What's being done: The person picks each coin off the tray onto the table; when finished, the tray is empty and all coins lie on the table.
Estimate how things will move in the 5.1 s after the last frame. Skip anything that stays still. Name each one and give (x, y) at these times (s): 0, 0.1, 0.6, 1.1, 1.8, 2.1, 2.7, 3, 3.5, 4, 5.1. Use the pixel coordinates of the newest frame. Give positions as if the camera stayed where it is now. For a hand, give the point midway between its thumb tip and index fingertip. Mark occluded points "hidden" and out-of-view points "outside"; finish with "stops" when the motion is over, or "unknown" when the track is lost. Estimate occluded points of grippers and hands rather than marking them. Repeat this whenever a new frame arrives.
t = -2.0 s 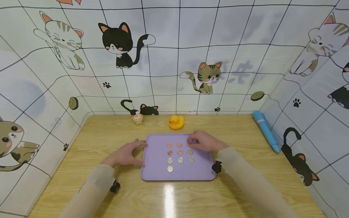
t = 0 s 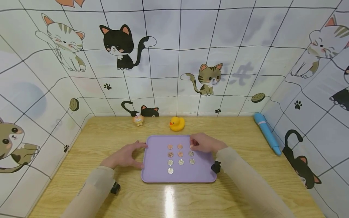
copper coin: (191, 147) (192, 147) (193, 147) (198, 144) (215, 142) (217, 144) (215, 144) (215, 144) (215, 143) (215, 144) hidden
right hand: (194, 148) (194, 148) (195, 147) (200, 144) (217, 142) (218, 143) (216, 144) (217, 143) (217, 142) (216, 142) (203, 139)

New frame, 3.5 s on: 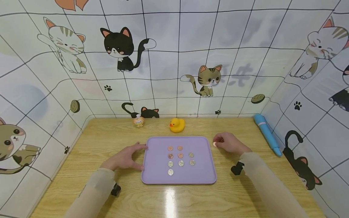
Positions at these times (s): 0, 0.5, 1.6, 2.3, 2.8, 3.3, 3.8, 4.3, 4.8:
right hand: (217, 143) (216, 143) (203, 140) (186, 148) (181, 149) (181, 149) (182, 149) (183, 149) (185, 148)

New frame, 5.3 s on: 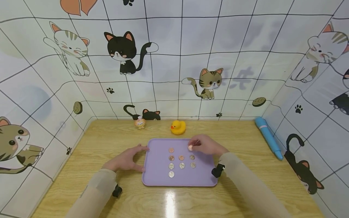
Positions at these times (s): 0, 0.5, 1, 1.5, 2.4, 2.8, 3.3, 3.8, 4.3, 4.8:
copper coin: (190, 148) (199, 144) (210, 144) (220, 146) (223, 147) (222, 147) (222, 147) (222, 147) hidden hidden
right hand: (191, 148) (201, 144) (212, 145) (221, 145) (223, 146) (223, 146) (223, 146) (222, 145) (216, 143) (202, 143)

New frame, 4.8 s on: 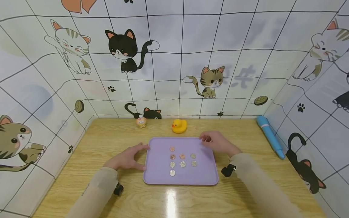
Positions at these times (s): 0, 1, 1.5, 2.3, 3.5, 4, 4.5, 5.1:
copper coin: (172, 149) (172, 149) (172, 149) (172, 150) (176, 150) (184, 148) (196, 144) (213, 142)
right hand: (203, 141) (177, 148) (173, 150) (174, 151) (177, 150) (185, 148) (197, 144) (215, 141)

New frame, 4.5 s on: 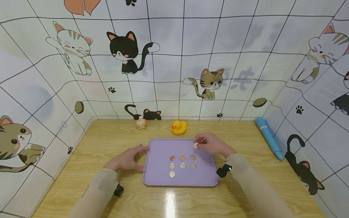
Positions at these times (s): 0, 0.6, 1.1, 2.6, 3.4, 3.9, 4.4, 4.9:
copper coin: (196, 145) (213, 143) (224, 145) (229, 147) hidden hidden (229, 148) (229, 148)
right hand: (197, 146) (215, 143) (225, 144) (231, 147) (224, 142) (206, 148) (194, 157) (194, 158)

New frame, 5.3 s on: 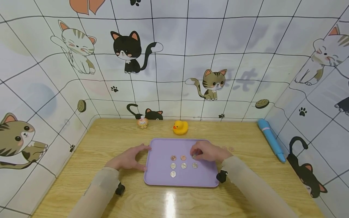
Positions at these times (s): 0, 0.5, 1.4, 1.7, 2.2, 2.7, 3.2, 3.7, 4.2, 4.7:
small silver coin: (194, 157) (194, 156) (193, 155) (194, 155) (194, 155) (194, 155) (196, 156) (197, 155) (202, 151) (214, 150)
right hand: (196, 157) (196, 158) (196, 156) (197, 156) (197, 156) (197, 156) (199, 156) (200, 155) (204, 151) (215, 151)

